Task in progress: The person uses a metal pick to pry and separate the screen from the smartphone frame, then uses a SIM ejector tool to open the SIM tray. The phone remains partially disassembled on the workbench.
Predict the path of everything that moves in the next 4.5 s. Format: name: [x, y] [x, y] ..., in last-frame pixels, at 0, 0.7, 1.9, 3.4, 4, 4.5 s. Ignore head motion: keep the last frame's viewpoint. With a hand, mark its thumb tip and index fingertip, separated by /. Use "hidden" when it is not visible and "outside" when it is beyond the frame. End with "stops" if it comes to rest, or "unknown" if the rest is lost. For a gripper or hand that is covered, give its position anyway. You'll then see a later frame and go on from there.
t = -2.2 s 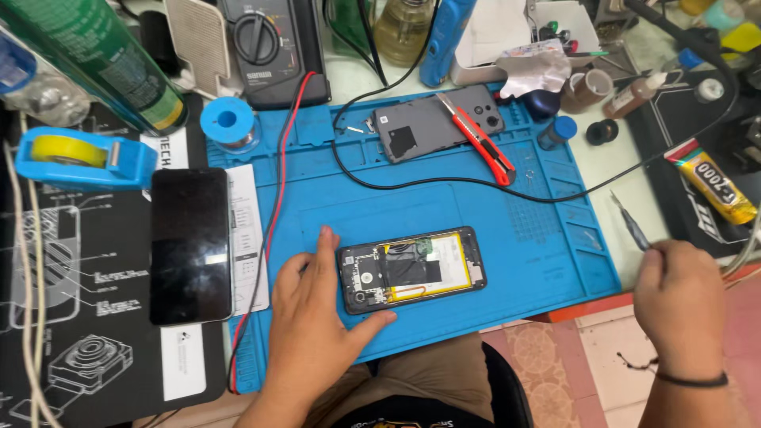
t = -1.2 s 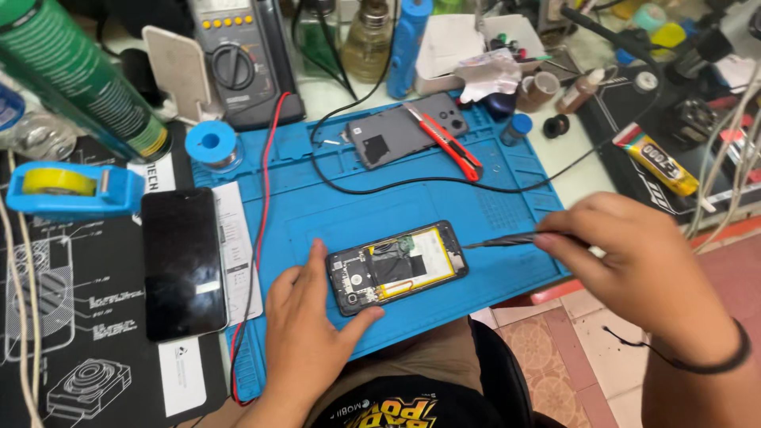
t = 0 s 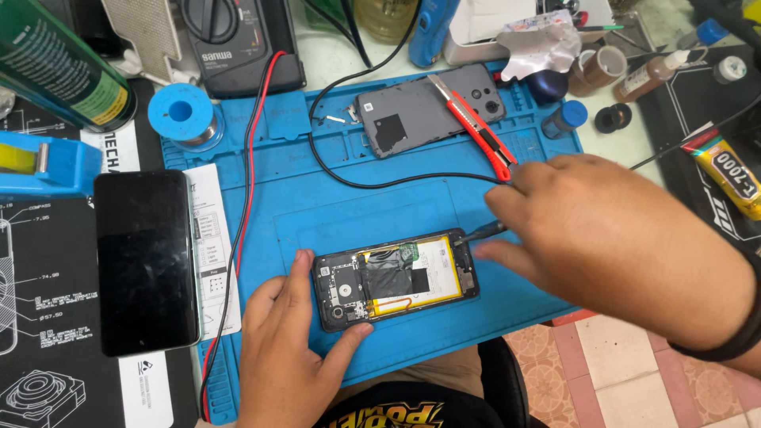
metal precision screwdriver: [496, 227] [488, 235] [496, 222] [522, 222] [509, 200] [511, 218]
left hand: [363, 330]/[296, 255] [364, 326]/[307, 253] [465, 370]/[460, 272] [419, 279]/[410, 258] [357, 167]/[347, 168] [388, 252]/[378, 220]
right hand: [504, 246]/[522, 224] [500, 259]/[482, 208] [491, 231]/[518, 216] [539, 236]/[539, 210] [518, 206]/[518, 189] [519, 227]/[524, 205]

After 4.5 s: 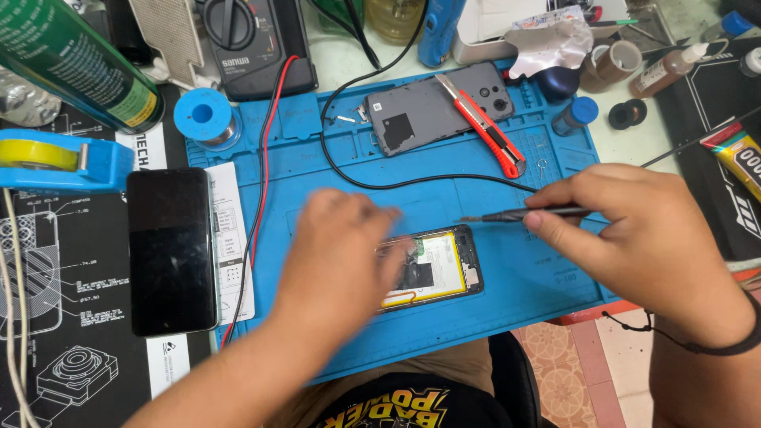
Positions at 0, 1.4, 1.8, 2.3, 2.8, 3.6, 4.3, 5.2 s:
metal precision screwdriver: [526, 215] [484, 224] [506, 216] [529, 246] [510, 250] [510, 251] [511, 252] [512, 261]
left hand: [405, 249]/[394, 219] [451, 340]/[444, 267] [447, 309]/[438, 273] [460, 332]/[453, 280] [463, 349]/[459, 275] [460, 351]/[456, 278] [450, 305]/[437, 275] [463, 326]/[466, 275]
right hand: [534, 224]/[539, 203] [506, 229]/[498, 206] [521, 232]/[516, 213] [535, 254]/[542, 235] [516, 260]/[523, 243] [511, 267]/[498, 244] [537, 272]/[521, 250] [516, 268]/[539, 257]

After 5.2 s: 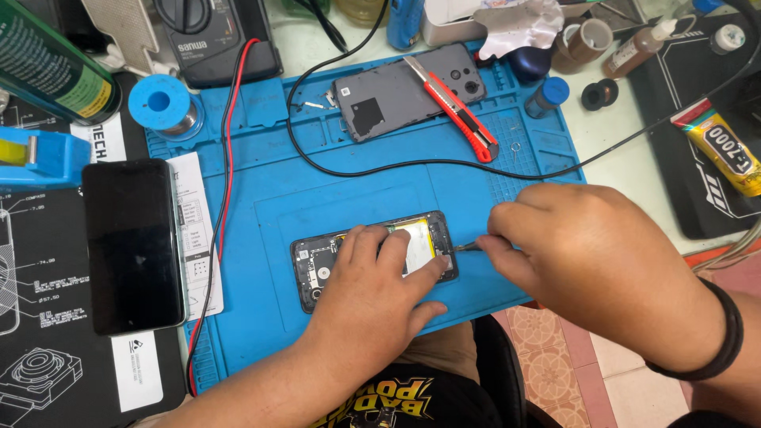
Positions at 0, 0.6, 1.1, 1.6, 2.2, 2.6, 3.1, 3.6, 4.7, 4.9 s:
metal precision screwdriver: [485, 244] [473, 245] [479, 244] [517, 250] [515, 239] [520, 211] [526, 254] [509, 270] [477, 278] [530, 267]
left hand: [440, 312]/[442, 260] [451, 332]/[445, 261] [447, 331]/[443, 261] [440, 319]/[424, 268] [419, 256]/[415, 250] [384, 203]/[374, 199] [394, 223]/[383, 204] [445, 354]/[441, 285] [442, 366]/[441, 292] [448, 373]/[445, 297]
right hand: [489, 251]/[511, 239] [500, 264]/[483, 230] [508, 268]/[478, 232] [534, 264]/[533, 240] [526, 244]/[532, 226] [530, 212]/[536, 203] [534, 260]/[542, 246] [519, 284]/[526, 264] [490, 301]/[501, 285] [543, 275]/[553, 260]

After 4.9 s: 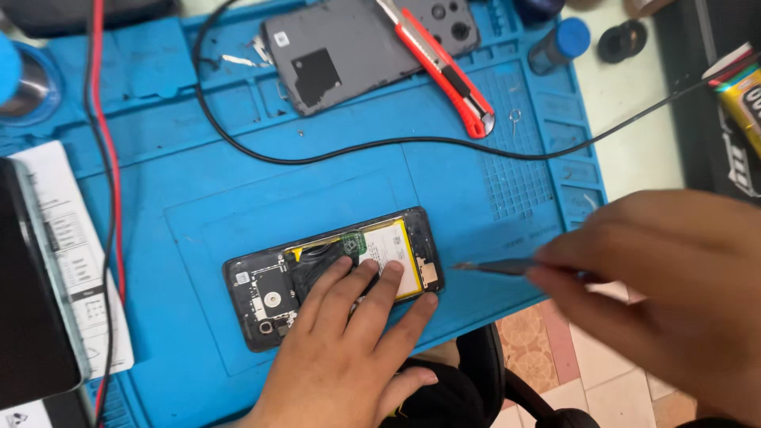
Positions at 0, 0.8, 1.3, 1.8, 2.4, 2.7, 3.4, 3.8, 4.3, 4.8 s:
metal precision screwdriver: [529, 269] [530, 291] [521, 295] [510, 286] [495, 287] [484, 292] [478, 291] [464, 297] [476, 297] [478, 294]
left hand: [432, 385]/[427, 300] [434, 362]/[420, 307] [431, 366]/[408, 320] [426, 373]/[429, 304] [433, 360]/[438, 286] [431, 358]/[437, 288] [439, 354]/[438, 286] stops
right hand: [544, 280]/[557, 261] [546, 291]/[560, 268] [536, 298]/[549, 273] [527, 300]/[550, 282] [514, 293]/[534, 282] [500, 309]/[529, 300] [496, 314]/[518, 300] [518, 353]/[482, 306] [497, 329]/[507, 305] [492, 321]/[512, 307]

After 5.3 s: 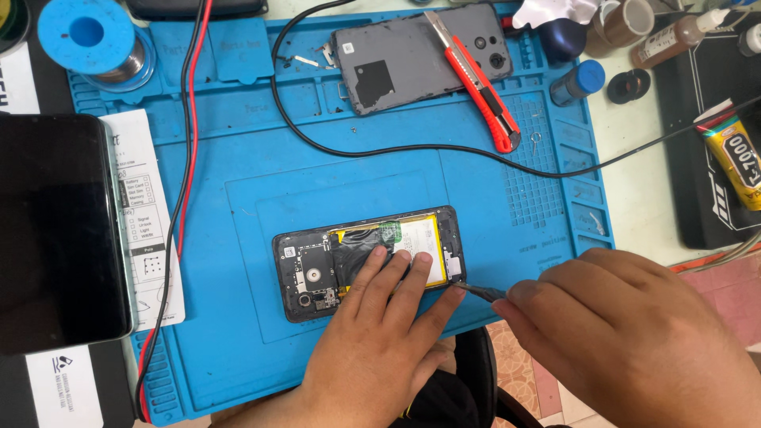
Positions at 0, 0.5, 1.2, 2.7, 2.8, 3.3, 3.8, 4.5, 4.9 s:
metal precision screwdriver: [498, 296] [499, 294] [498, 288] [511, 280] [513, 282] [528, 243] [527, 238] [476, 235] [481, 231]
left hand: [453, 357]/[456, 288] [449, 355]/[456, 288] [448, 356]/[456, 288] [430, 315]/[420, 274] [429, 303]/[428, 282] [339, 149]/[322, 149] [389, 255]/[383, 214] [406, 333]/[410, 264] [410, 338]/[412, 263]
right hand: [512, 325]/[529, 309] [512, 318]/[538, 310] [509, 320]/[534, 303] [532, 302]/[528, 274] [533, 305]/[529, 274] [543, 261]/[551, 234] [534, 248]/[545, 230] [495, 243]/[533, 232] [512, 248]/[491, 214]

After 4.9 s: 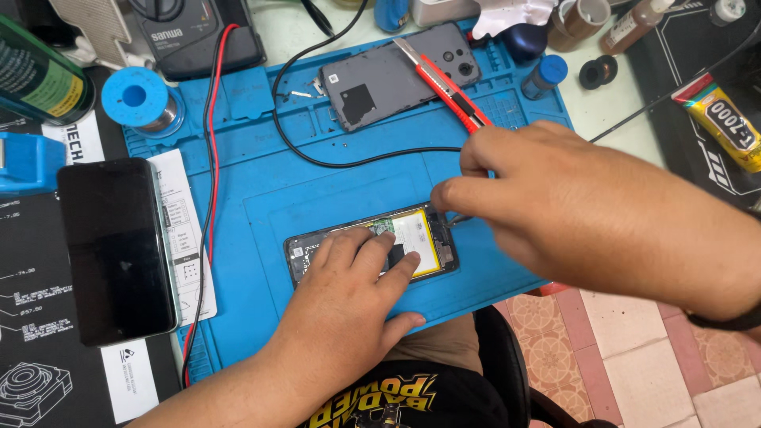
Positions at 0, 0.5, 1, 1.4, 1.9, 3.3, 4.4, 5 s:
metal precision screwdriver: [465, 218] [478, 214] [481, 221] [476, 222] [479, 216] [479, 214] [506, 223] [498, 223]
left hand: [418, 325]/[412, 255] [413, 330]/[414, 257] [392, 311]/[412, 276] [422, 361]/[459, 330] [406, 354]/[430, 322] [314, 335]/[291, 295] [392, 299]/[390, 259] [395, 292]/[392, 257]
right hand: [495, 229]/[471, 201] [488, 234]/[476, 194] [492, 249]/[482, 215] [482, 250]/[475, 215] [497, 229]/[475, 188] [492, 229]/[491, 198] [522, 213]/[520, 215] [507, 221]/[507, 218]

